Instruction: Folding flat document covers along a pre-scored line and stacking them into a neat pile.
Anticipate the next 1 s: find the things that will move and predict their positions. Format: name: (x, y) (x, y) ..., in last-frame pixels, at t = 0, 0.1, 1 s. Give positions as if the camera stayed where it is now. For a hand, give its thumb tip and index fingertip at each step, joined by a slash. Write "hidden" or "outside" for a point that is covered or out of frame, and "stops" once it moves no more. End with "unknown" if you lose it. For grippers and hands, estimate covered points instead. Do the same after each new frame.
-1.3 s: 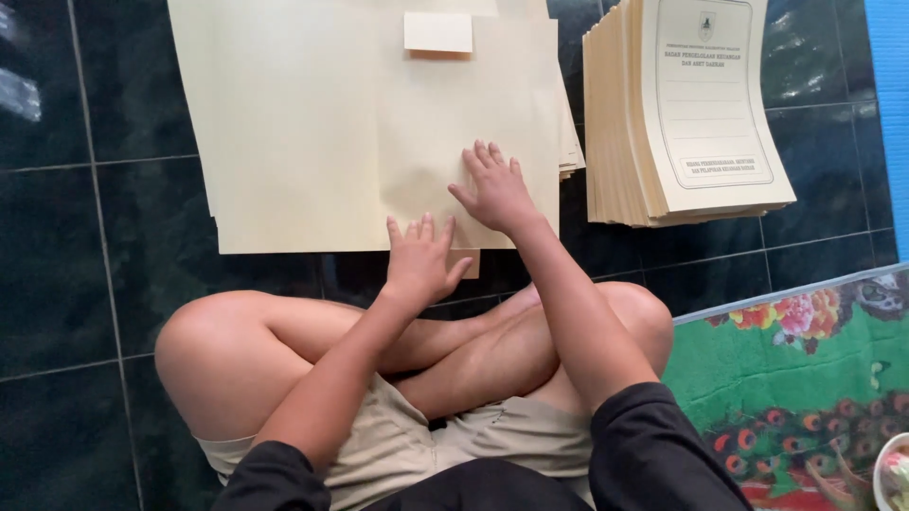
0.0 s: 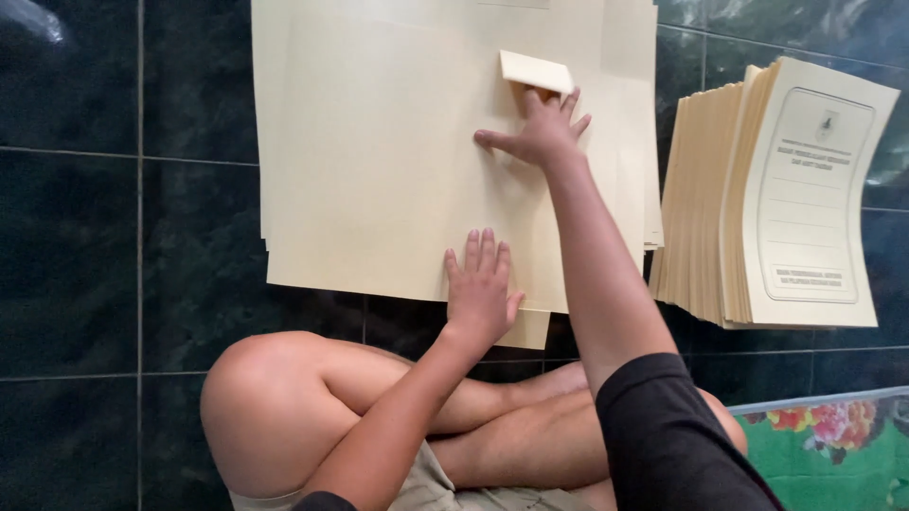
right hand: (474, 139)/(521, 80) (475, 141)/(519, 54) (479, 138)/(565, 87)

